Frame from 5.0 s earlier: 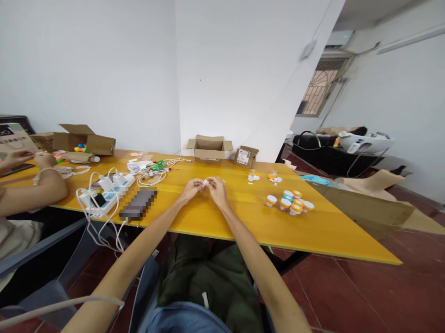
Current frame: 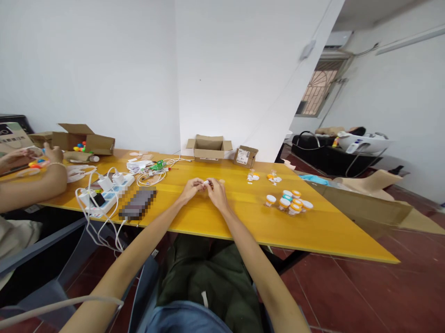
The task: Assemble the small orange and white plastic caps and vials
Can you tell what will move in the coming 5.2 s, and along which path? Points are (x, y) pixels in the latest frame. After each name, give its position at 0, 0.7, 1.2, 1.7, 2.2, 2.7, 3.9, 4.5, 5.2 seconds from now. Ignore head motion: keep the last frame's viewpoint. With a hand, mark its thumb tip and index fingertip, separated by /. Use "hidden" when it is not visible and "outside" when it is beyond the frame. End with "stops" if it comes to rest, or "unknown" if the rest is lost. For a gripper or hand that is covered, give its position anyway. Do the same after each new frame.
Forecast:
white round plastic cap: hidden hidden hidden hidden hidden hidden hidden (220, 191) (209, 189)
small white plastic insert: (206, 183) (206, 183) (207, 182) (207, 182) (207, 183) (206, 183) (212, 178) (227, 176) hidden
left hand: (207, 186)/(204, 186) (207, 185)/(204, 186) (208, 185)/(204, 187) (208, 184)/(204, 186) (209, 185)/(205, 185) (209, 186)/(205, 185) (211, 189)/(208, 190) (215, 201)/(222, 195) (209, 193)/(206, 194)
right hand: (205, 184)/(202, 183) (205, 184)/(203, 183) (206, 184)/(203, 184) (206, 183)/(203, 184) (205, 181)/(204, 184) (206, 180)/(205, 185) (213, 174)/(211, 182) (228, 174)/(228, 179) (210, 189)/(208, 189)

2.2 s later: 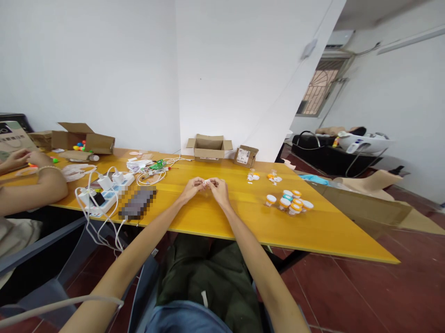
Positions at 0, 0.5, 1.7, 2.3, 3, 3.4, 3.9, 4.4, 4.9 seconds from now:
white round plastic cap: hidden hidden hidden (220, 191) (209, 188) (206, 185) stops
small white plastic insert: (207, 182) (206, 183) (212, 177) (227, 176) hidden hidden hidden hidden hidden
left hand: (209, 185)/(205, 185) (209, 185)/(205, 185) (211, 189)/(208, 189) (215, 201)/(222, 195) (209, 192)/(206, 194) (210, 187)/(203, 187) (208, 185)/(206, 179) stops
right hand: (205, 181)/(204, 184) (206, 179)/(205, 184) (213, 174)/(211, 181) (228, 173)/(228, 178) (210, 189)/(208, 188) (208, 185)/(207, 186) (205, 180)/(208, 183) stops

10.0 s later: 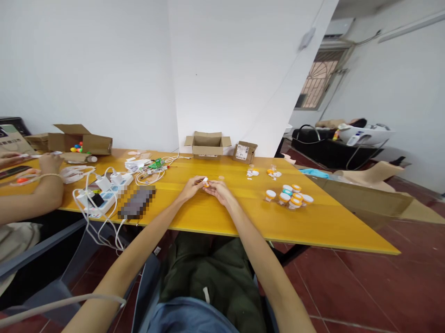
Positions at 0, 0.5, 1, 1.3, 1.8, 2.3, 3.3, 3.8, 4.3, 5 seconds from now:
white round plastic cap: (205, 180) (204, 181) (201, 183) (201, 186) (201, 190) stops
left hand: (208, 182)/(208, 179) (206, 180)/(207, 183) (201, 181)/(201, 189) (202, 182)/(201, 189) (202, 185)/(202, 189) (211, 195)/(208, 191) (211, 195)/(209, 194) stops
right hand: (205, 185)/(205, 182) (203, 188)/(205, 187) (204, 189)/(204, 191) (205, 190)/(204, 193) (205, 190)/(204, 191) (207, 191)/(208, 191) (211, 193)/(208, 195) stops

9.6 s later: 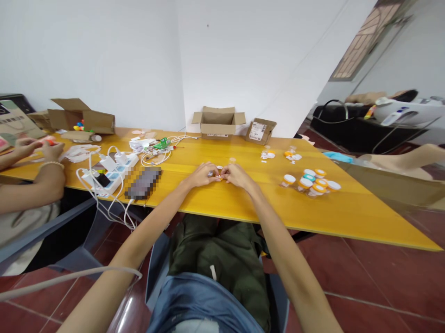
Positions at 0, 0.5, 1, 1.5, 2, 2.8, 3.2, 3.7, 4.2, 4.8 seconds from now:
white round plastic cap: (211, 174) (211, 174) (211, 174) (211, 174) (210, 175) (216, 167) (220, 166) (223, 167) (222, 169) (220, 170)
left hand: (222, 180)/(218, 179) (221, 180)/(218, 180) (221, 181)/(217, 179) (221, 180)/(218, 179) (220, 180)/(219, 175) (217, 171)/(218, 166) (222, 174)/(220, 164) (221, 180)/(220, 171) stops
right hand: (220, 178)/(218, 181) (221, 177)/(217, 180) (221, 177)/(217, 180) (221, 176)/(218, 179) (221, 175)/(219, 177) (216, 166)/(218, 170) (219, 163)/(221, 168) (221, 165)/(223, 167) (219, 169)/(220, 171) (217, 171)/(219, 172)

